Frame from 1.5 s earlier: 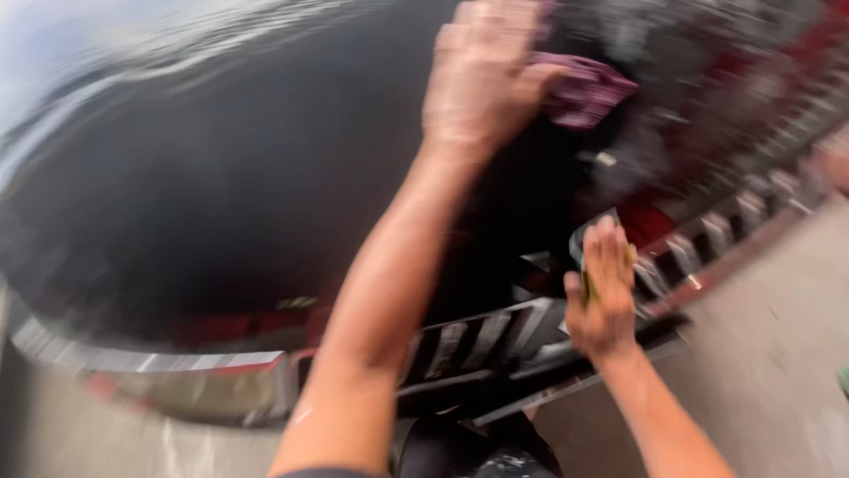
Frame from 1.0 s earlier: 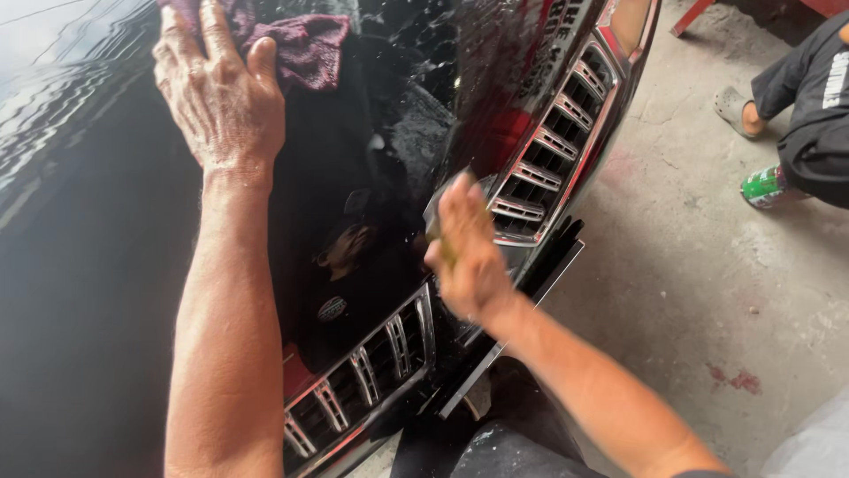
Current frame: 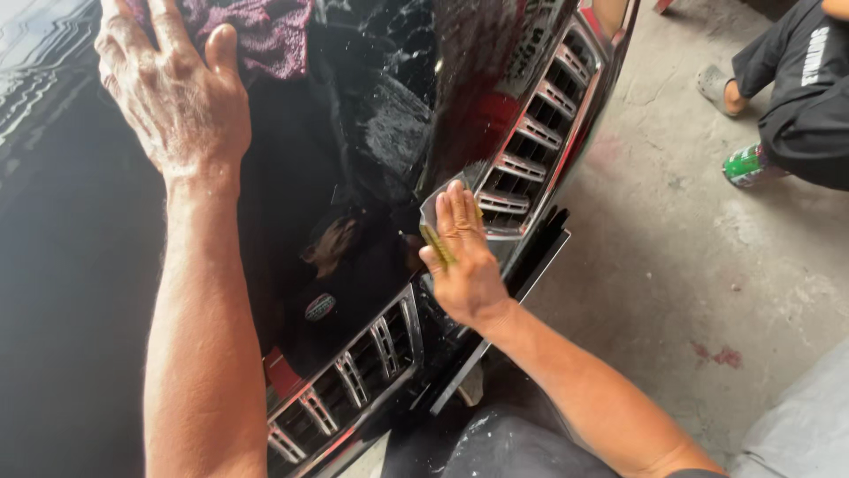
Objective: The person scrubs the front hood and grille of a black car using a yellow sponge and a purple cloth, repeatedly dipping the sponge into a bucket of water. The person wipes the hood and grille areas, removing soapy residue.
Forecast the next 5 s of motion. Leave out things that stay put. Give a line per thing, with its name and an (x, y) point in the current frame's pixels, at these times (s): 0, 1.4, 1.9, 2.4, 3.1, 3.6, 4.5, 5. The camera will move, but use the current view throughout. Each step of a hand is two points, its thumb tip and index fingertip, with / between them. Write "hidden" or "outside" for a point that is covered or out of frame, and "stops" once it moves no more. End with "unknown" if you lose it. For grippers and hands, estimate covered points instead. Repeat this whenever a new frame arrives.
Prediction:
yellow sponge with gray sandpaper: (451, 220) (431, 174) (412, 215) (323, 147) (407, 137) (399, 182) outside outside
purple cloth: (245, 29) hidden hidden hidden outside outside outside outside
right hand: (432, 223)/(451, 171) (416, 212)/(422, 161) (389, 240)/(377, 189) (316, 196)/(303, 129) (404, 174)/(394, 121) (395, 201)/(386, 136) outside outside

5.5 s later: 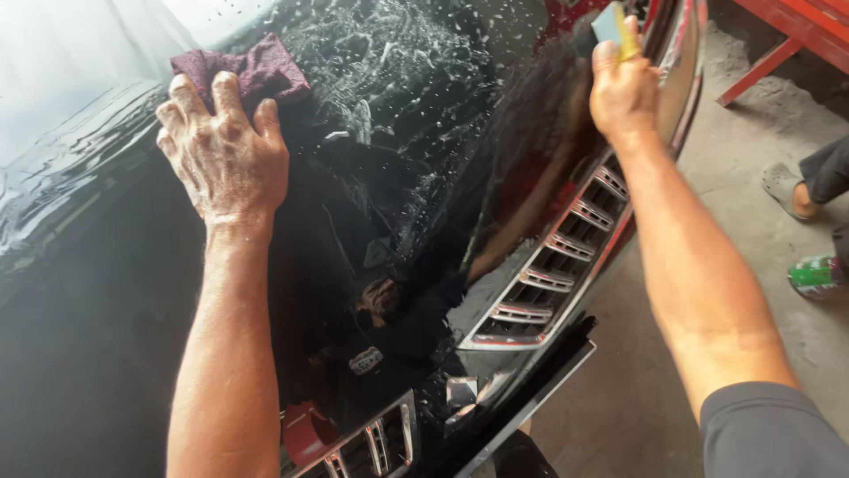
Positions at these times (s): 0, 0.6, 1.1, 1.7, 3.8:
yellow sponge with gray sandpaper: (616, 32) (605, 64) (617, 58) (566, 128) (575, 83)
left hand: (267, 105)/(224, 79) (261, 108)/(222, 84) (254, 119)/(219, 98) (273, 102)/(226, 73) (281, 98)/(245, 78)
right hand: (603, 59)/(626, 36) (581, 89)/(616, 70) (592, 76)/(619, 64) (550, 146)/(589, 115) (545, 116)/(581, 75)

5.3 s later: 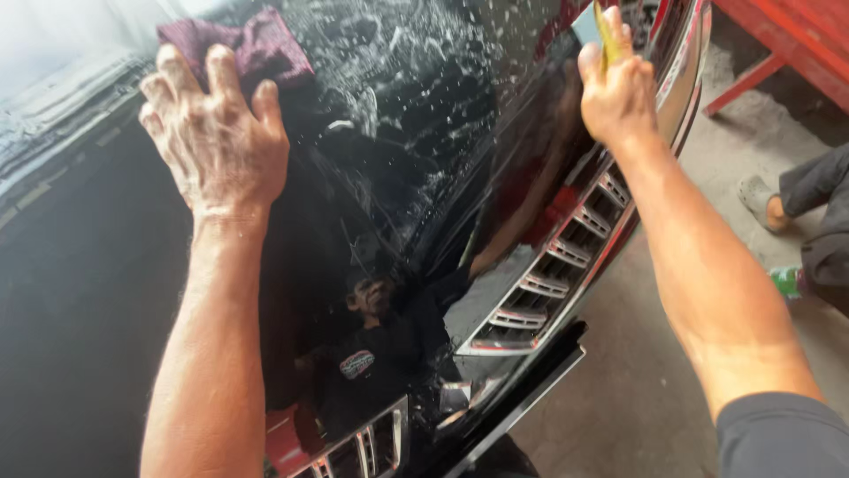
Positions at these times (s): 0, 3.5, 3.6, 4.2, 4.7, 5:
yellow sponge with gray sandpaper: (596, 33) (263, 82) (353, 177) (292, 100) (319, 124) (336, 139)
purple cloth: (236, 50) hidden (129, 87) (103, 82) (110, 77) (115, 79)
left hand: (265, 91)/(218, 59) (135, 106)/(120, 99) (121, 102)/(65, 77) (131, 100)/(63, 74) (133, 101)/(74, 77) (147, 104)/(80, 82)
right hand: (583, 64)/(604, 26) (276, 121)/(270, 78) (364, 219)/(328, 161) (296, 125)/(269, 77) unknown

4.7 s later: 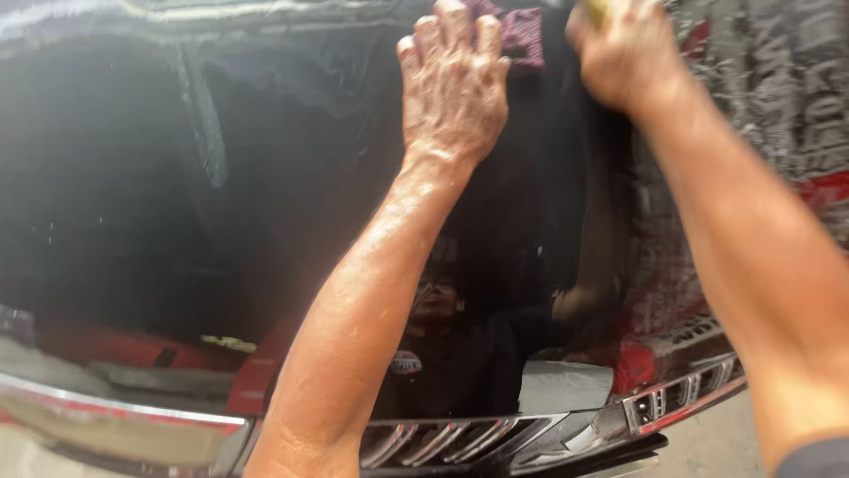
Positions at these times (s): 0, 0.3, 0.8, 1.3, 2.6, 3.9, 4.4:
yellow sponge with gray sandpaper: (621, 162) (622, 180) (625, 283) (581, 67) (762, 323) (825, 246) (817, 248)
purple cloth: (504, 33) (498, 32) (488, 25) (521, 54) (490, 44) (796, 114) (844, 113)
left hand: (501, 59)/(479, 17) (502, 65)/(476, 22) (502, 59)/(476, 14) (500, 56)/(484, 22) (455, 49)/(431, 42) (735, 134)/(716, 109) (767, 141)/(748, 111)

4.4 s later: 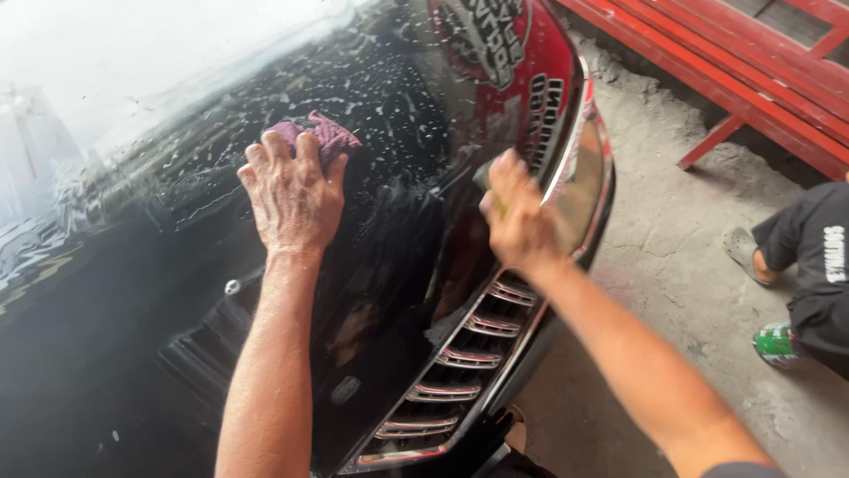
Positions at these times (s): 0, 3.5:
purple cloth: (312, 139) (255, 200)
left hand: (344, 158)/(311, 147) (246, 363)/(192, 365)

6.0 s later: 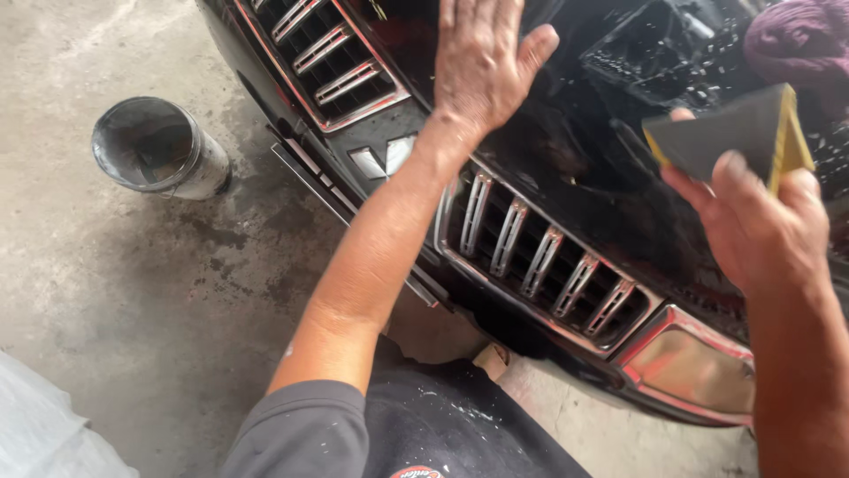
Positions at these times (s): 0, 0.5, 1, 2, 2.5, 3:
yellow sponge with gray sandpaper: (730, 138) (790, 189) (676, 258) (611, 160) (507, 115) (499, 118)
purple cloth: (800, 42) (800, 42) (800, 42) outside hidden hidden
left hand: (547, 27)/outside (747, 198)/(719, 128) (646, 266)/(655, 248) (618, 188)/(595, 145) (526, 129)/(488, 97) (517, 139)/(483, 115)
right hand: (729, 151)/(722, 111) (781, 194)/(769, 176) (697, 249)/(682, 235) (704, 45)/outside unknown

